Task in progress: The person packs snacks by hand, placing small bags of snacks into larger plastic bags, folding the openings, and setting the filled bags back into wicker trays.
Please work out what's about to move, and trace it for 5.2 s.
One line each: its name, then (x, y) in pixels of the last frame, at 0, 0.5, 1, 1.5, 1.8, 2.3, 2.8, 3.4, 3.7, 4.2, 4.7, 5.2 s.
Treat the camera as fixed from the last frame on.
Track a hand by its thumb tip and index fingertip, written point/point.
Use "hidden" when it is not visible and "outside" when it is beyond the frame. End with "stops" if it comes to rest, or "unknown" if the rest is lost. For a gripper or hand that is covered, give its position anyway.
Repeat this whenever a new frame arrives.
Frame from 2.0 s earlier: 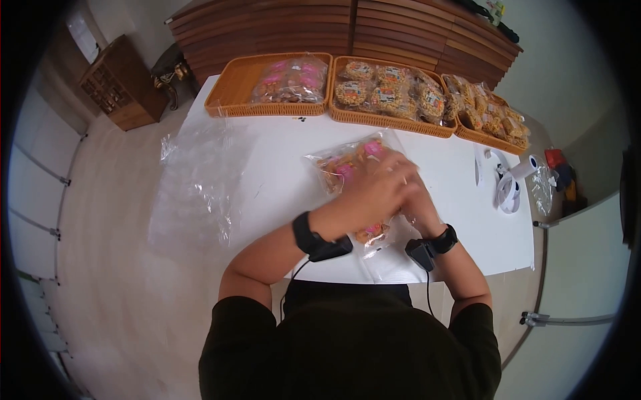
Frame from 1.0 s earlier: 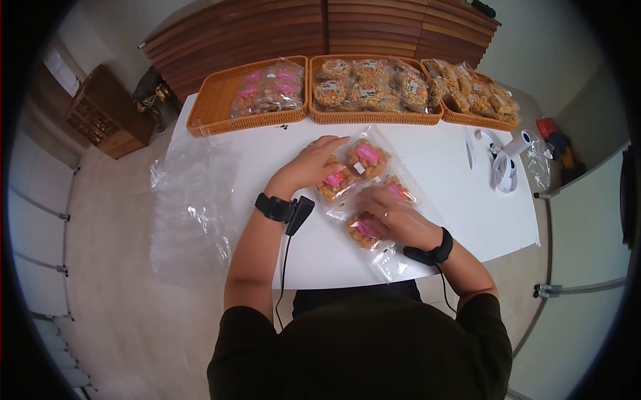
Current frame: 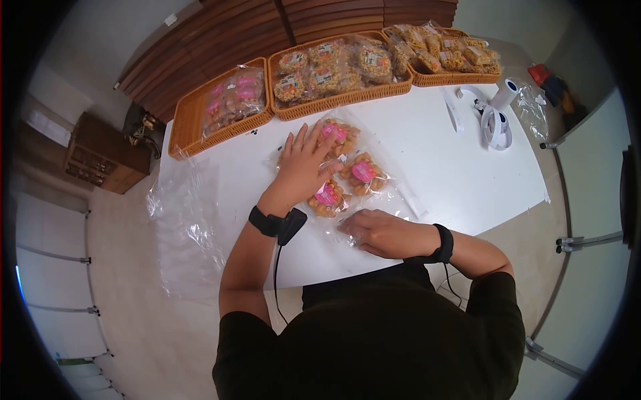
clear bag of pink-labelled snacks: (335, 172) (330, 167) (327, 163) (325, 160) (325, 166) (327, 161) (324, 161) (330, 158) (331, 152) (318, 145) (315, 153) (331, 159)
left hand: (339, 167)/(333, 133) (337, 181)/(340, 140) (304, 231)/(335, 220) (314, 231)/(314, 229) (300, 220)/(298, 216) (291, 193)/(289, 195) (288, 187)/(288, 191) (301, 181)/(298, 158) (359, 186)/(362, 154) (349, 183)/(347, 144) (288, 148)/(269, 133) (310, 163)/(286, 146)
right hand: (364, 245)/(346, 231) (408, 247)/(392, 239) (408, 184)/(384, 186) (398, 199)/(378, 197) (395, 202)/(375, 197) (372, 160)/(373, 171) (370, 149)/(373, 167) (371, 151)/(375, 168) (378, 148)/(378, 165) (339, 169)/(348, 126) (345, 166)/(354, 130) (354, 157)/(366, 118)

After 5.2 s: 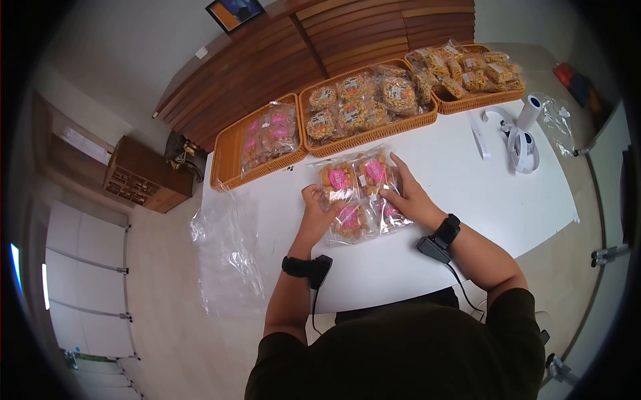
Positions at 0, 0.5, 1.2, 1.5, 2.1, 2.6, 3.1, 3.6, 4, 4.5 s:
clear bag of pink-labelled snacks: (361, 196) (367, 196) (222, 154) (194, 161) (211, 155) (208, 156) (208, 150) (219, 155) (226, 155) (216, 153)
left hand: (342, 201)/(320, 183) (345, 211)/(349, 190) (203, 168)/(207, 155) (180, 172)/(180, 163) (194, 161)/(197, 156) (189, 162)/(192, 156) (192, 158)/(196, 154) (217, 161)/(222, 155) (246, 164)/(240, 159) (224, 147)/(211, 136)
right hand: (381, 194)/(392, 155) (400, 176)/(391, 169) (390, 189)/(379, 185) (390, 185)/(379, 181) (391, 181)/(382, 176) (392, 180)/(383, 176) (390, 180)/(382, 176) (389, 185)/(380, 180) (389, 186)/(379, 183) (388, 191)/(379, 188)

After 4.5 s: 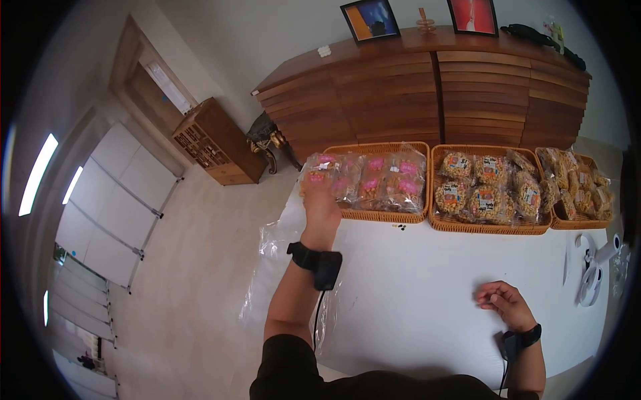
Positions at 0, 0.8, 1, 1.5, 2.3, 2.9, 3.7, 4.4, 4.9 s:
clear bag of pink-labelled snacks: (330, 176) (338, 175) (337, 175) (345, 178) (338, 182) stops
large clear plastic bag: (277, 278) (277, 278) (277, 278) (277, 278) (277, 278) (282, 287) (291, 275) (461, 297) (433, 298)
left hand: (342, 175)/(331, 155) (359, 179)/(339, 161) (361, 172)/(347, 154) (379, 166)/(367, 149) (480, 268)/(480, 243) (325, 255)/(299, 247) (345, 258)/(347, 249) (445, 280)/(443, 249) (345, 275)/(342, 254)
right hand: (492, 296)/(484, 289) (491, 296)/(483, 289) (491, 300)/(482, 292) (490, 302)/(481, 295) (488, 302)/(480, 296) (486, 301)/(479, 295) (488, 301)/(480, 296) (516, 283)/(514, 273) (522, 277)/(520, 267)

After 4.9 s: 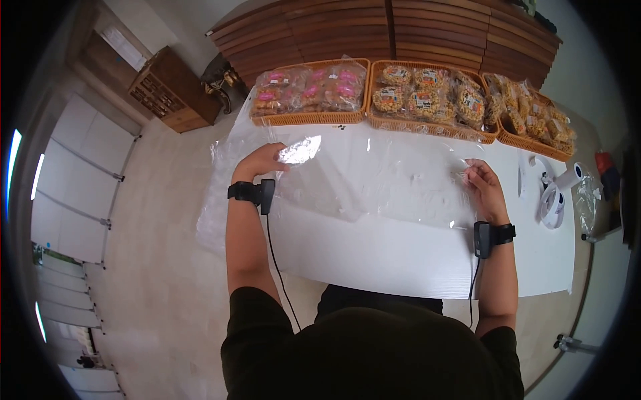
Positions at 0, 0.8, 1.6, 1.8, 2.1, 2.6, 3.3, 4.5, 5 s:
large clear plastic bag: (373, 180) (415, 196) (385, 181) (382, 192) (386, 185) (367, 186) (366, 187) (372, 174) (350, 182)
round wrapped snack: (471, 105) (471, 105) (471, 105) (471, 105) (471, 105) (471, 105) (473, 102) (430, 192) (348, 186)
left hand: (288, 172)/(285, 154) (208, 205)/(216, 200) (332, 151)/(317, 121) (328, 151)/(316, 123) (411, 227)/(406, 207) (402, 211)/(396, 209) (391, 175)/(380, 168) (419, 182)/(414, 180) (423, 180)/(418, 176)
right hand: (470, 173)/(465, 164) (473, 156)/(466, 159) (426, 208)/(416, 186) (436, 225)/(428, 204) (438, 210)/(435, 200) (464, 151)/(465, 139) (477, 104)/(485, 101) (433, 197)/(439, 172) (396, 194)/(387, 179)

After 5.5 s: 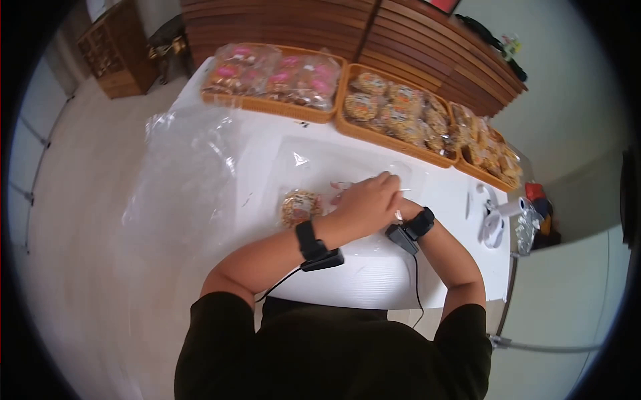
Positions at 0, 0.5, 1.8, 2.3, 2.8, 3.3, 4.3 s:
large clear plastic bag: (340, 190) (351, 202) (338, 204) (328, 197) (323, 193) (331, 201) (329, 193)
round wrapped snack: hidden hidden (430, 215) (376, 198) (323, 176) (306, 163) (304, 149)
left hand: (398, 195)/(392, 191) (392, 204)/(394, 196) (378, 209)/(388, 191) (390, 220)/(395, 199) (390, 222)/(400, 200) (294, 138)/(281, 128) (279, 137)/(275, 121)
right hand: (371, 213)/(364, 206) (464, 131)/(473, 134) (433, 222)/(439, 205) (395, 209)/(390, 205) (344, 215)/(332, 198) (339, 199)/(331, 180) (426, 140)/(426, 146)

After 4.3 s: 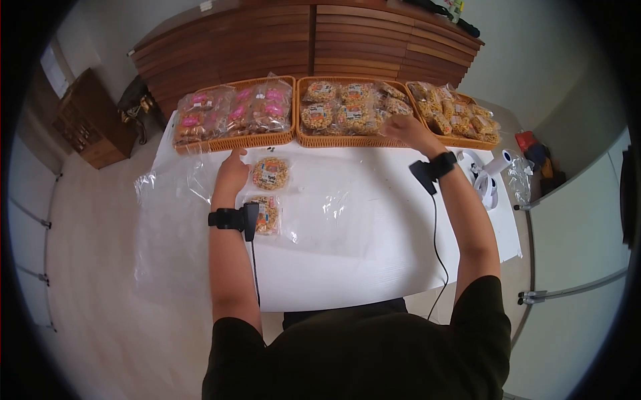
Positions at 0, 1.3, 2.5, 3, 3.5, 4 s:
large clear plastic bag: (311, 205) (301, 202) (302, 196) (305, 195) (293, 199) (295, 194)
round wrapped snack: hidden (331, 199) (259, 205) stops
round wrapped snack: hidden (366, 123) (366, 123) (371, 119) (391, 206) (313, 178)
left hand: (249, 167)/(243, 154) (369, 218)/(362, 212) (364, 217)/(357, 210) (349, 216)/(354, 207) (342, 218)/(344, 195) (346, 228)/(346, 208)
right hand: (383, 127)/(386, 133) (355, 194)/(350, 191) (391, 130)/(394, 138) (371, 129)/(372, 105) (400, 202)/(391, 192) (328, 175)/(323, 173)

